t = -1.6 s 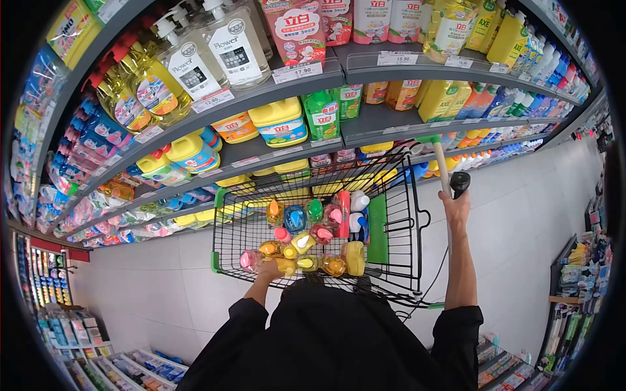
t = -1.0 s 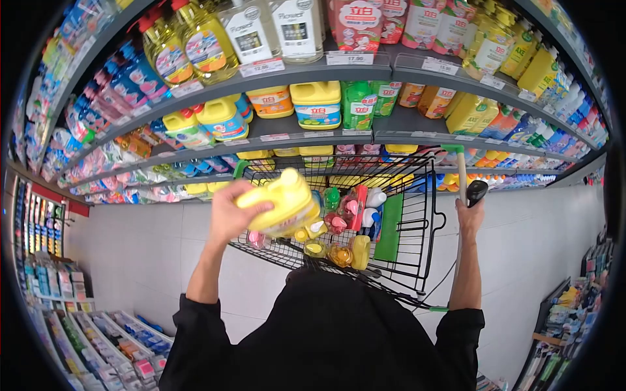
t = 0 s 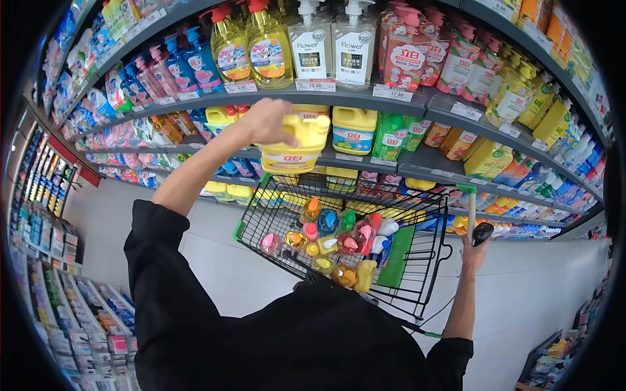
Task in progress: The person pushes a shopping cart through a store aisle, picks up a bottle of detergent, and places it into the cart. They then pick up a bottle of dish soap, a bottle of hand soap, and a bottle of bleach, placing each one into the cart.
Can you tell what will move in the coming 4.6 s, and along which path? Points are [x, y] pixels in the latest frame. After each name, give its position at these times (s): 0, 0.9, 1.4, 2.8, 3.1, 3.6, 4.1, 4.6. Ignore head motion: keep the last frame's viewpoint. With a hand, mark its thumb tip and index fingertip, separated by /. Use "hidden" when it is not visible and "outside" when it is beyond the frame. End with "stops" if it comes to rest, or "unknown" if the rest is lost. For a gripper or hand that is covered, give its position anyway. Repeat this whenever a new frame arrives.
yellow pump jug of dish soap with ginger label: [293, 142] [340, 226] [430, 306] [397, 304] [391, 303] [381, 302] [384, 316] [410, 327]
black handheld barcode scanner: [481, 234] [461, 244] hidden hidden hidden hidden hidden [361, 286]
left hand: [292, 141]/[284, 116] [337, 231]/[330, 211] [438, 296]/[440, 277] [402, 254]/[403, 250] [389, 253]/[390, 248] [369, 263]/[368, 248] [380, 299]/[379, 283] [402, 329]/[407, 315]
right hand: [465, 236]/[482, 237] [458, 257]/[468, 247] [425, 294]/[414, 282] [418, 285]/[402, 278] [410, 279]/[394, 272] [396, 274]/[377, 267] [387, 283]/[366, 276] [387, 293]/[367, 290]

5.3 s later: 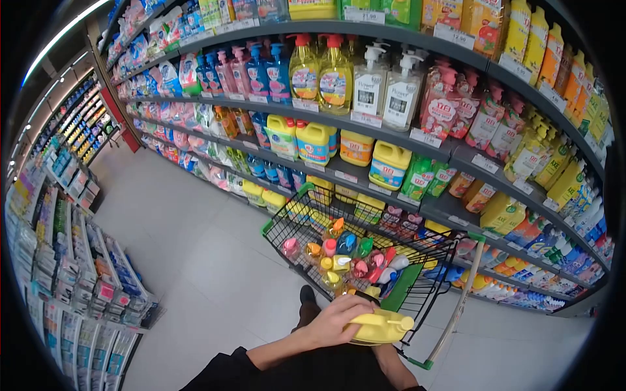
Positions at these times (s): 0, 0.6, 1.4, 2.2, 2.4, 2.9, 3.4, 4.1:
black wire shopping cart with green trim: [362, 258] [362, 258] [360, 265] [370, 292] [378, 302] [380, 315] [385, 323] [381, 319]
yellow pump jug of dish soap with ginger label: [379, 327] [365, 321] [313, 315] [309, 299] [319, 283] [338, 219] [338, 211] [340, 199]
black handheld barcode scanner: [365, 297] [353, 299] [345, 312] [361, 344] [366, 354] [370, 372] [386, 386] [389, 387]
left hand: [360, 321]/[371, 312] [361, 328]/[358, 310] [317, 318]/[307, 308] [312, 302]/[306, 282] [317, 290]/[325, 265] [330, 228]/[334, 210] [330, 217]/[332, 208] [336, 199]/[338, 194]
right hand: [376, 303]/[362, 302] [362, 303]/[349, 304] [345, 323]/[350, 317] [361, 353]/[368, 345] [366, 363]/[374, 355] [371, 384]/[376, 377] [380, 390]/[386, 388] outside

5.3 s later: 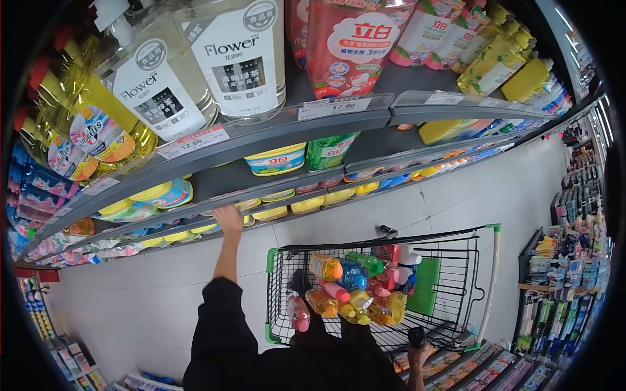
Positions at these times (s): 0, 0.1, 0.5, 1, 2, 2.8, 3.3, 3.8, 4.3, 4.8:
black wire shopping cart with green trim: [377, 288] [377, 287] [375, 287] [373, 275] [357, 249] [355, 244] stops
yellow detergent jug with orange label: [396, 307] [396, 307] [396, 307] [396, 307] [396, 307] [396, 307] [391, 266] [402, 265] [403, 261] [283, 283]
black handheld barcode scanner: [416, 337] [416, 337] [439, 334] [438, 334] [433, 306] [436, 294] [430, 296] [427, 300] [441, 292] [440, 289]
left hand: [238, 209]/[228, 198] [245, 217]/[232, 205] [275, 257]/[274, 259] [270, 262]/[273, 256] [248, 239]/[248, 237] [318, 283]/[308, 272] [408, 273]/[401, 270] [416, 261]/[412, 264] [421, 273]/[411, 265] [294, 301]/[271, 273]
right hand: [414, 342]/[418, 344] [413, 342]/[419, 343] [430, 334]/[430, 335] [427, 333]/[427, 335] [421, 311]/[423, 310] [426, 299]/[428, 297] [427, 303]/[428, 295] [423, 306]/[425, 296] [431, 299]/[433, 296] [430, 296]/[432, 293]

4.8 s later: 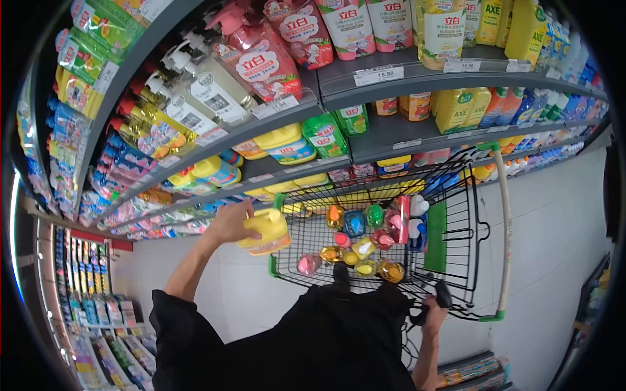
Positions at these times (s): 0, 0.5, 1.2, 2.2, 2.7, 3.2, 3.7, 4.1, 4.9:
black wire shopping cart with green trim: [377, 235] [377, 235] [377, 235] [377, 235] [377, 235] [377, 235] [379, 232] [386, 228] [391, 247]
yellow detergent jug with orange label: [265, 232] [222, 208] [225, 163] [243, 161] stops
black handheld barcode scanner: [442, 294] [434, 293] [431, 293] [429, 294] [423, 298] [429, 302] [436, 295] [437, 300] [456, 304]
left hand: [258, 240]/[250, 217] [217, 223]/[215, 211] [229, 175]/[224, 164] [227, 145]/[226, 139] [229, 145]/[228, 140] [223, 149]/[223, 145] [264, 221]/[252, 211] [282, 265]/[276, 252] [292, 291]/[289, 289]
right hand: [428, 298]/[433, 296] [423, 294]/[426, 293] [419, 293]/[420, 292] [416, 294]/[419, 293] [410, 298]/[412, 300] [419, 301]/[417, 303] [425, 296]/[424, 297] [425, 303]/[427, 303] [443, 308]/[445, 309]

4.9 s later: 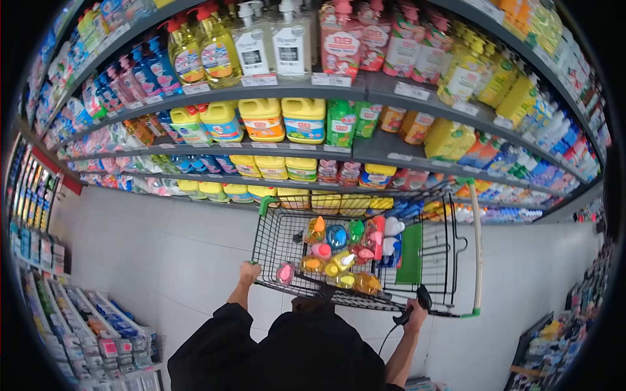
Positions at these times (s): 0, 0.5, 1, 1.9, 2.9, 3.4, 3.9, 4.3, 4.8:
left hand: [257, 267]/[253, 265] [260, 269]/[255, 270] [262, 272]/[259, 272] [269, 293]/[268, 292] [268, 301]/[254, 298] [268, 291]/[259, 288] [265, 286]/[261, 288] stops
right hand: [411, 301]/[412, 303] [416, 301]/[416, 303] [415, 303]/[417, 305] [420, 303]/[422, 305] [421, 309]/[424, 306] [417, 314]/[418, 312] [415, 313]/[418, 311] [414, 313]/[417, 312] [420, 309]/[425, 304]

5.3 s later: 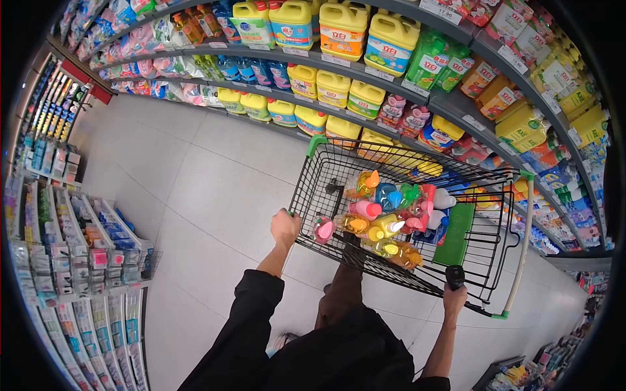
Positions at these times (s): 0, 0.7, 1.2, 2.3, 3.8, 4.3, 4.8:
black wire shopping cart with green trim: [406, 217] [406, 215] [406, 218] [405, 205] [393, 232] [394, 231] [398, 229]
black handheld barcode scanner: [455, 277] [454, 275] [453, 276] [443, 276] [423, 299] [430, 299] [435, 298]
left hand: [295, 214]/[289, 217] [295, 213]/[289, 217] [296, 211]/[289, 214] [296, 189]/[289, 193] [289, 203]/[286, 202] [291, 215]/[288, 212] [295, 220]/[290, 219]
right hand: [449, 283]/[454, 285] [446, 283]/[446, 288] [445, 283]/[446, 288] [435, 283]/[438, 287] [413, 305]/[418, 306] [418, 306]/[422, 305] [425, 304]/[425, 306]

